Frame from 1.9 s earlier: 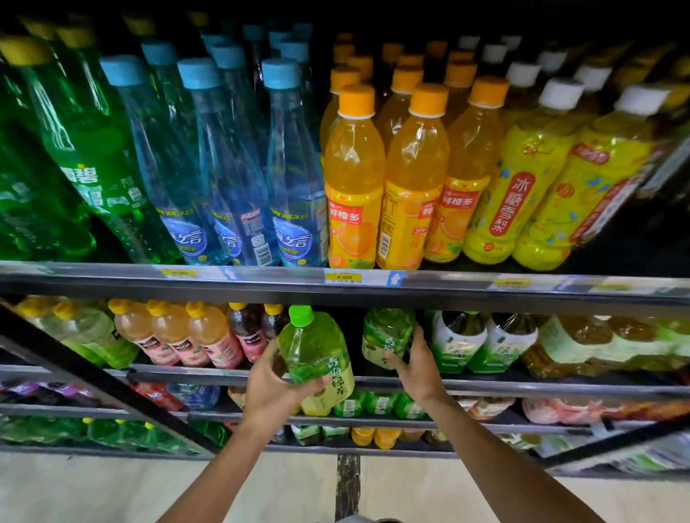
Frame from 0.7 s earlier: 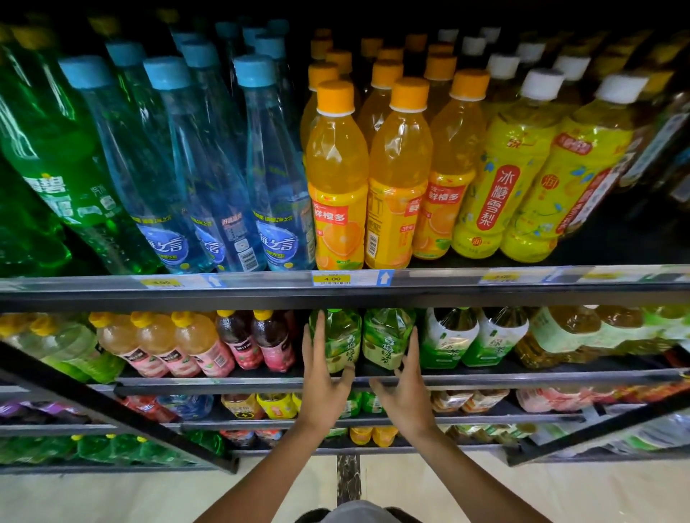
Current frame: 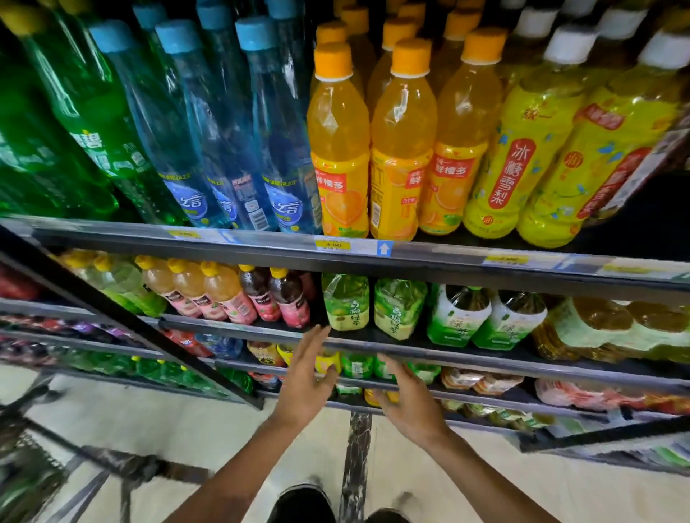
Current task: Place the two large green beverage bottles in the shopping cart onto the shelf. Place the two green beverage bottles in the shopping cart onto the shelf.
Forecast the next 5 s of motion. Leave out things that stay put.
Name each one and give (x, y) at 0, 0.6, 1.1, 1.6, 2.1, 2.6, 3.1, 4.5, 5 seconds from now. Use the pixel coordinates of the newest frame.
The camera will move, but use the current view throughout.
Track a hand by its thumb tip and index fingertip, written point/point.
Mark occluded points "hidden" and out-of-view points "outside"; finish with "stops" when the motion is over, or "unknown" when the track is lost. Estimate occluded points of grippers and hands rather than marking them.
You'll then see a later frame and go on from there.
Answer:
left hand: (334, 365)/(329, 324) outside outside outside outside outside outside outside outside
right hand: (373, 388)/(379, 351) (122, 496)/(122, 452) outside outside outside outside outside/(1, 480) outside outside

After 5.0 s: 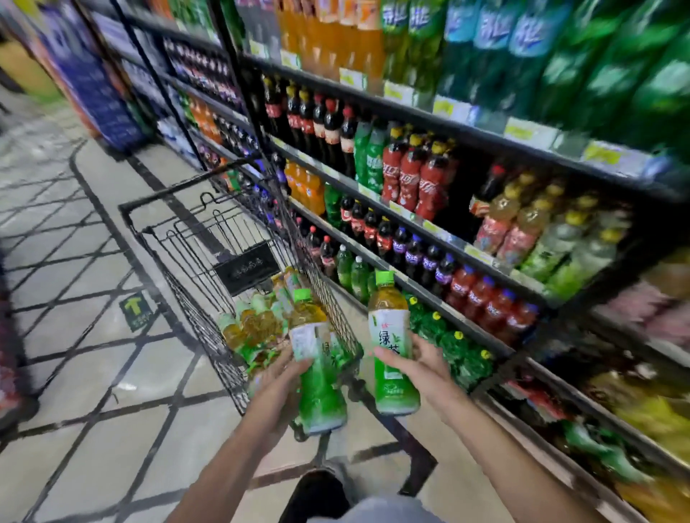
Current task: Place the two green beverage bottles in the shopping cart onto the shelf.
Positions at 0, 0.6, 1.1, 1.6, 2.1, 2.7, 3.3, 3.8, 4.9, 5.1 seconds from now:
green tea bottle with green cap: (315, 361) (508, 418) hidden hidden hidden hidden hidden hidden hidden hidden
green tea bottle with green cap: (391, 344) (684, 519) hidden hidden hidden hidden hidden hidden hidden hidden
left hand: (320, 364)/(308, 350) (531, 464)/(525, 407) unknown
right hand: (379, 358)/(383, 346) outside/(663, 500) unknown

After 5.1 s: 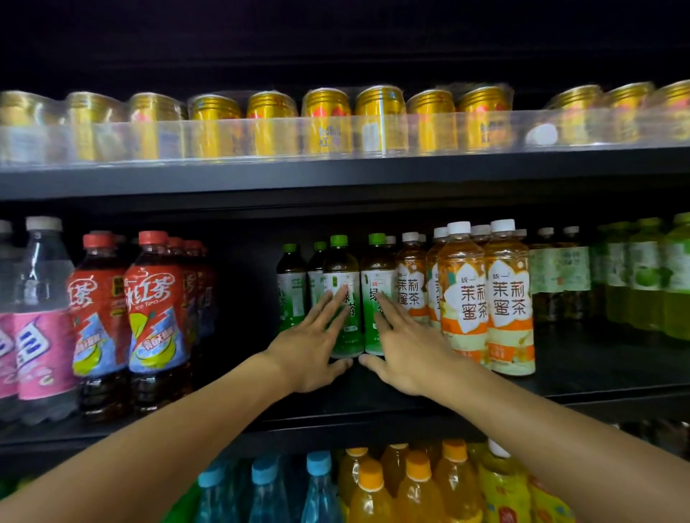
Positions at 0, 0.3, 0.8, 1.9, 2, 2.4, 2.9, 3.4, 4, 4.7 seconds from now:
left hand: (354, 357)/(350, 299) (344, 365)/(339, 318) outside unknown
right hand: (359, 352)/(375, 306) (355, 351)/(359, 307) outside unknown

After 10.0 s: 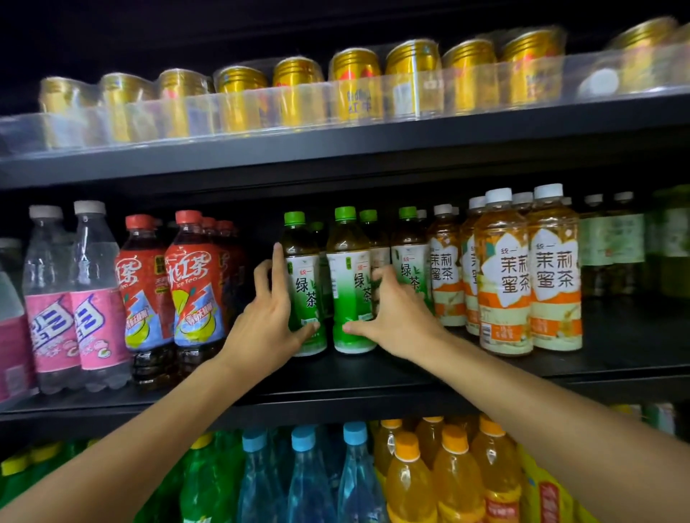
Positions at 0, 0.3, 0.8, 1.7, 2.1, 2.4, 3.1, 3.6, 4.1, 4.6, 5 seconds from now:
green tea bottle with green cap: (350, 281) (343, 283) (338, 279) (332, 277) (332, 275) (334, 285) stops
left hand: (318, 323)/(280, 243) (316, 321)/(285, 238) (316, 322)/(298, 242) (309, 335)/(310, 278) (309, 334)/(301, 284) (289, 367)/(291, 308) unknown
right hand: (342, 329)/(372, 273) (340, 323)/(355, 255) (325, 334)/(321, 251) (337, 321)/(330, 261) (340, 325)/(335, 263) (333, 346)/(320, 299) unknown

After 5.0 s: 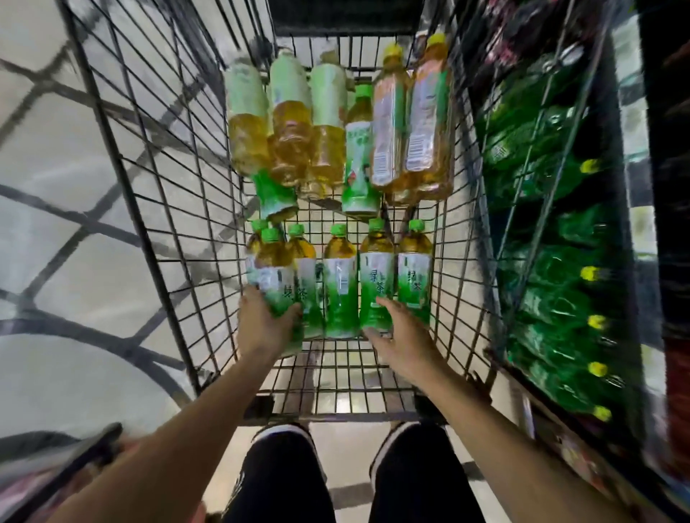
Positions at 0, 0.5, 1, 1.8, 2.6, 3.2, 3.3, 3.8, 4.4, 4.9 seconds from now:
green tea bottle with green cap: (277, 287) (321, 292) (325, 297) (311, 281) (253, 311) outside hidden hidden hidden hidden
green tea bottle with green cap: (414, 275) (414, 273) (407, 275) (405, 275) (443, 354) outside hidden hidden hidden hidden
left hand: (299, 311)/(270, 297) (339, 311)/(304, 279) (343, 315)/(308, 281) (331, 299)/(295, 267) (248, 398)/(254, 275) unknown
right hand: (365, 330)/(377, 295) (384, 297)/(430, 272) (395, 297)/(415, 280) (395, 293)/(419, 281) (425, 403)/(465, 359) outside unknown

